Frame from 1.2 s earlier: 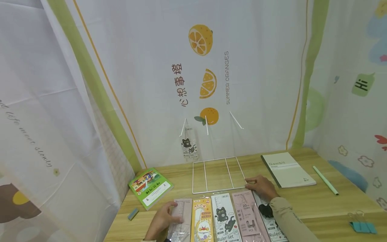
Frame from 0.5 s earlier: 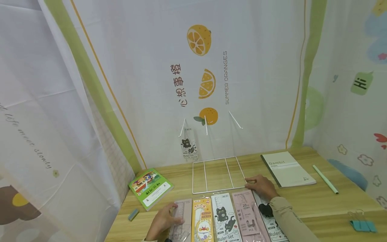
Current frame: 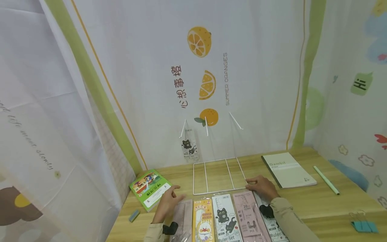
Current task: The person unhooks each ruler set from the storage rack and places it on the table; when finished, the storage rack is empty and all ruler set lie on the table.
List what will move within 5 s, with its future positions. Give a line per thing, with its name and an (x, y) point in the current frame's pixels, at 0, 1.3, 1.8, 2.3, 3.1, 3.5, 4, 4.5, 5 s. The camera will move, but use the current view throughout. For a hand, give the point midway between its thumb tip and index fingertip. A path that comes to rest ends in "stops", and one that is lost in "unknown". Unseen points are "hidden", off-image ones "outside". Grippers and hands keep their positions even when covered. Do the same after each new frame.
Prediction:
white ruler set with black cats: (189, 146) (189, 146) (192, 145) (193, 147) (189, 159) (188, 164) (184, 168) (178, 183) (159, 219)
left hand: (182, 192) (180, 146) (181, 140) (183, 140) (179, 147) (178, 151) (175, 153) (171, 165) (156, 205)

